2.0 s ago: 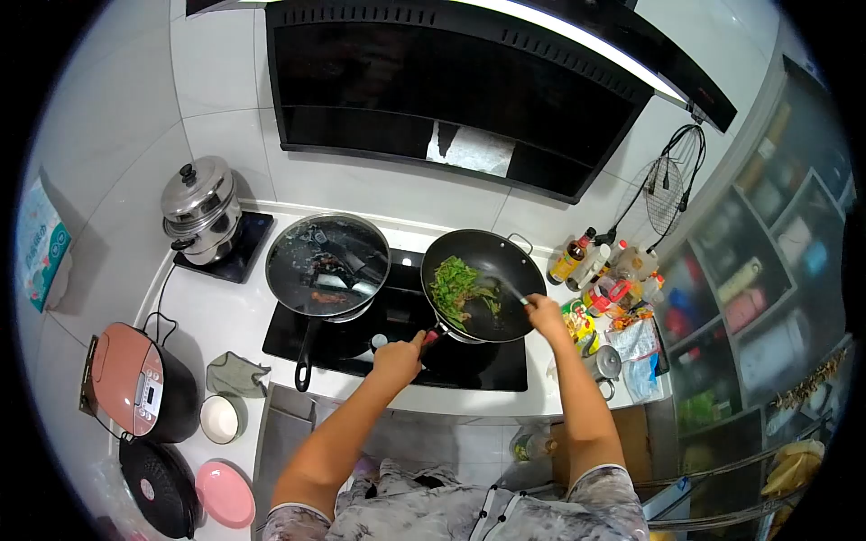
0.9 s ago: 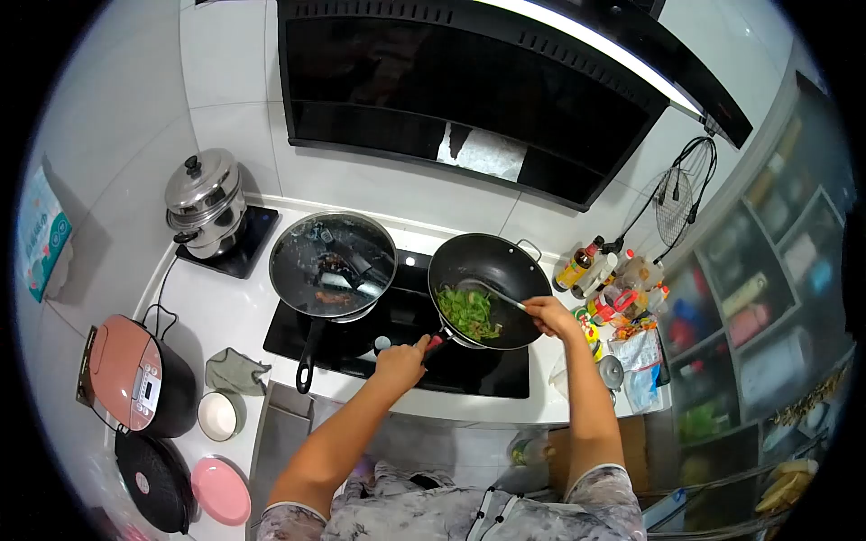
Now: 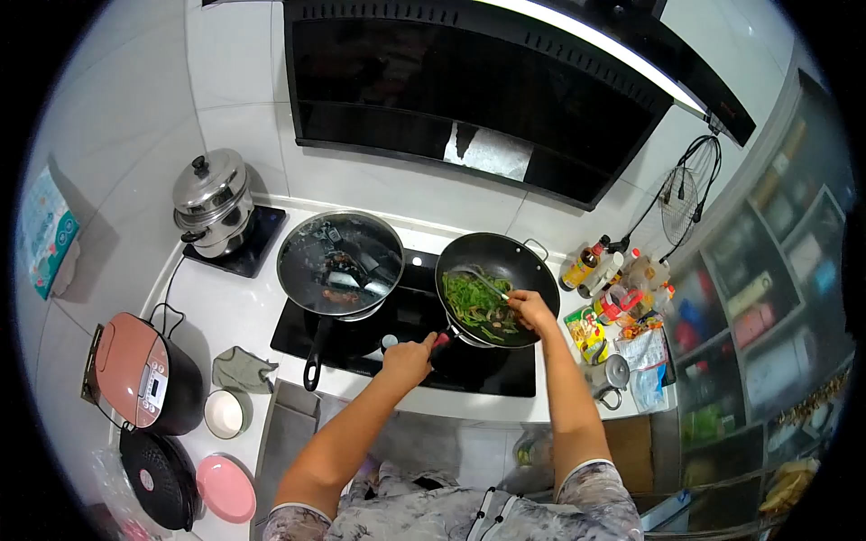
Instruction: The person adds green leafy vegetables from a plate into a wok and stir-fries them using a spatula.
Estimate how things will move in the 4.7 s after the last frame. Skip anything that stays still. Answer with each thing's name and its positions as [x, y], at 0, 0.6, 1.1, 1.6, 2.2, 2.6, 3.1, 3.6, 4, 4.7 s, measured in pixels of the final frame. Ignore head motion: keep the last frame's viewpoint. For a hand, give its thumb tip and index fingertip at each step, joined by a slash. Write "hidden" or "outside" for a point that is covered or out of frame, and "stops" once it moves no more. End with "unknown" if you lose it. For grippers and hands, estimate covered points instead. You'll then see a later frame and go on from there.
metal spatula: [484, 281] [534, 327] [516, 266] [503, 318] [487, 287] [538, 299] [531, 288] [542, 320] [535, 287] [489, 278]
green leafy vegetables with meat strips: [475, 303] [495, 310] [486, 299] [485, 308] [484, 303] [503, 306] [503, 309] [492, 310] [476, 295] [474, 300]
right hand: [509, 301]/[505, 298] [562, 346]/[558, 336] [526, 290]/[528, 288] [531, 337]/[529, 327] [512, 307]/[511, 296] [564, 321]/[561, 308] [552, 303]/[549, 294] [566, 334]/[562, 325] [546, 309]/[546, 311] [511, 298]/[507, 299]

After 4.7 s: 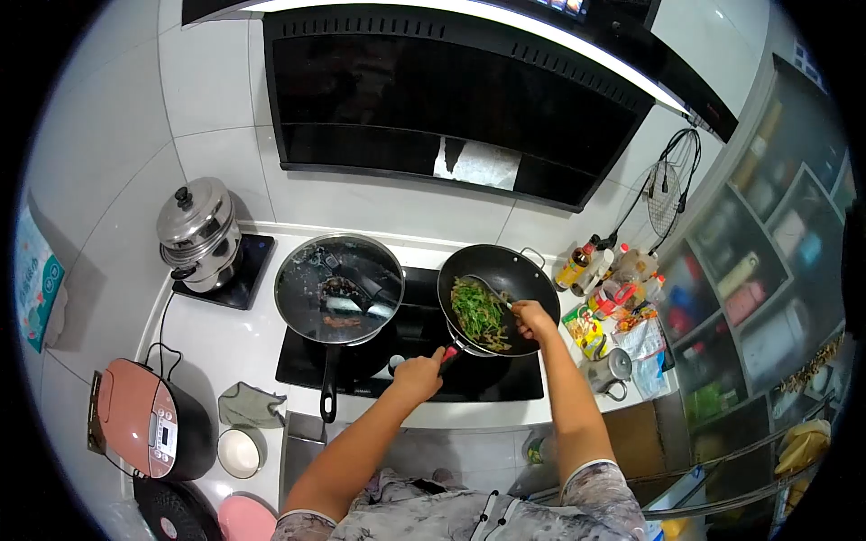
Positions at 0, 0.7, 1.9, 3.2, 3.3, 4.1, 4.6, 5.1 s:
metal spatula: [490, 289] [527, 284] [517, 313] [494, 313] [515, 312] [528, 284] [520, 279] [525, 320]
green leafy vegetables with meat strips: [478, 312] [482, 318] [488, 316] [495, 309] [501, 317] [483, 306] [476, 313] [497, 331]
right hand: [514, 307]/[510, 308] [540, 309]/[540, 308] [541, 327]/[538, 318] [524, 331]/[519, 318] [545, 328]/[540, 316] [540, 311]/[538, 308] [533, 304]/[535, 297] [558, 335]/[549, 324]

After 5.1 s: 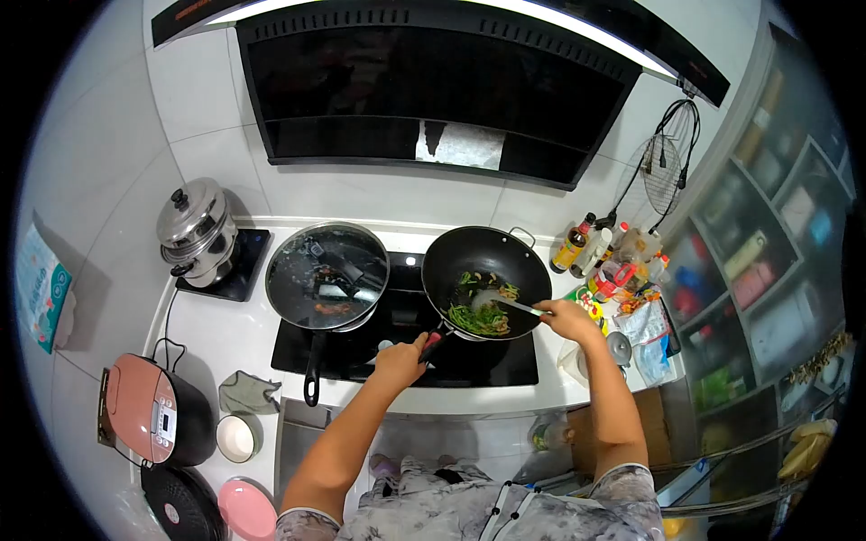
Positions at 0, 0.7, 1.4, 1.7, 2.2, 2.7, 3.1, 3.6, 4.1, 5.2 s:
metal spatula: [507, 302] [481, 273] [511, 293] [507, 276] [531, 300] [513, 267] [486, 283] [496, 287] [487, 291] [488, 305]
green leafy vegetables with meat strips: [479, 314] [468, 294] [471, 300] [473, 298] [470, 301] [465, 286] [462, 298] [475, 293] [473, 303] [473, 290]
right hand: [542, 318]/[534, 306] [500, 297]/[496, 291] [538, 312]/[534, 301] [525, 294]/[522, 287] [559, 313]/[556, 306] [526, 290]/[524, 285] [516, 298]/[509, 295] [525, 306]/[523, 302] [516, 306]/[513, 295] [518, 320]/[515, 312]

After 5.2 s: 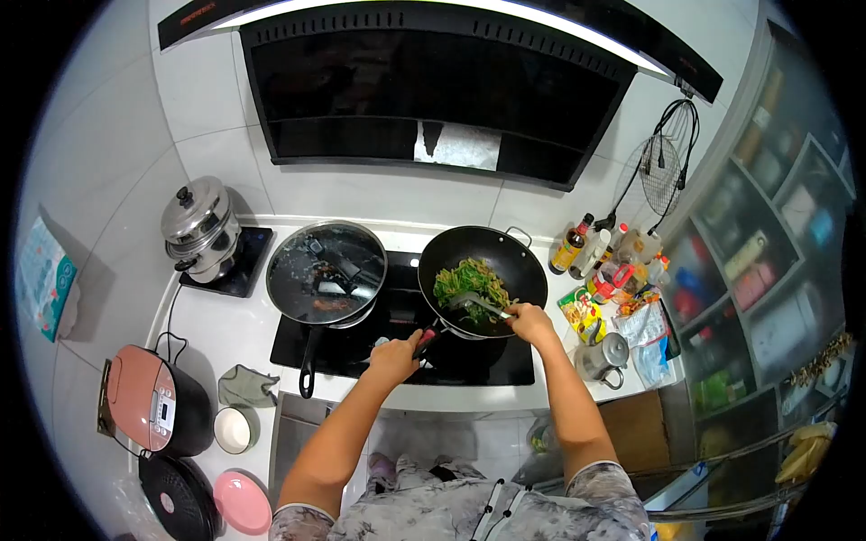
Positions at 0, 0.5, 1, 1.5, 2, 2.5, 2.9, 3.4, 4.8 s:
metal spatula: [482, 303] [496, 289] [514, 291] [519, 285] [509, 286] [492, 270] [513, 297] [505, 289] [508, 258]
green leafy vegetables with meat strips: [467, 288] [471, 293] [470, 293] [482, 300] [478, 299] [473, 295] [493, 299] [471, 293] [460, 291]
right hand: [511, 318]/[509, 310] [523, 308]/[522, 296] [532, 312]/[532, 302] [543, 313]/[543, 302] [523, 303]/[521, 292] [503, 285]/[505, 281] [549, 307]/[541, 297] [533, 305]/[528, 296] [520, 285]/[521, 280]

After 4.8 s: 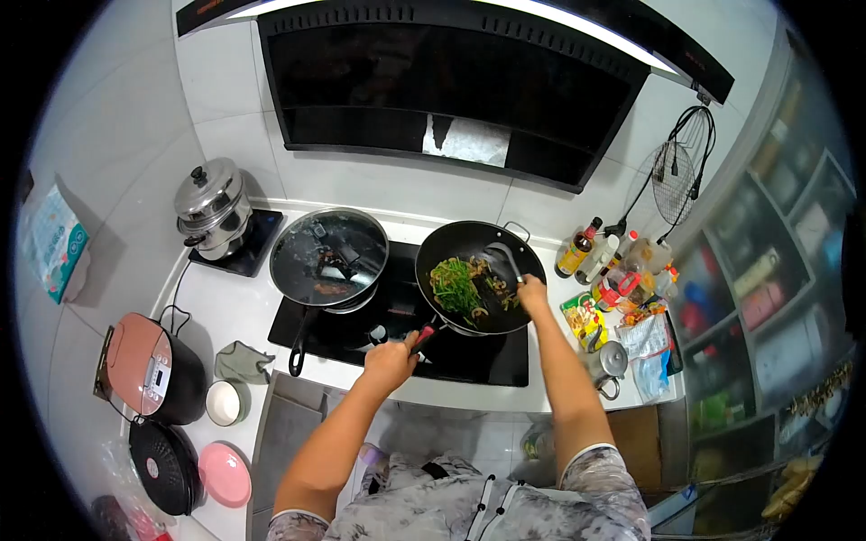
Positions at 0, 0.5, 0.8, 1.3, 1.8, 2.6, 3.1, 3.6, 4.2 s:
metal spatula: [509, 256] [523, 299] [504, 283] [508, 274] [534, 306] [480, 294] [471, 277] [483, 287] [511, 297]
green leafy vegetables with meat strips: [459, 285] [482, 308] [467, 285] [472, 290] [473, 297] [459, 297] [462, 285] [469, 289] [469, 295]
right hand: [519, 283]/[521, 279] [559, 312]/[554, 302] [532, 302]/[528, 294] [528, 292]/[523, 283] [566, 315]/[561, 305] [516, 310]/[509, 305] [495, 298]/[494, 289] [511, 305]/[510, 296] [533, 325]/[532, 313]

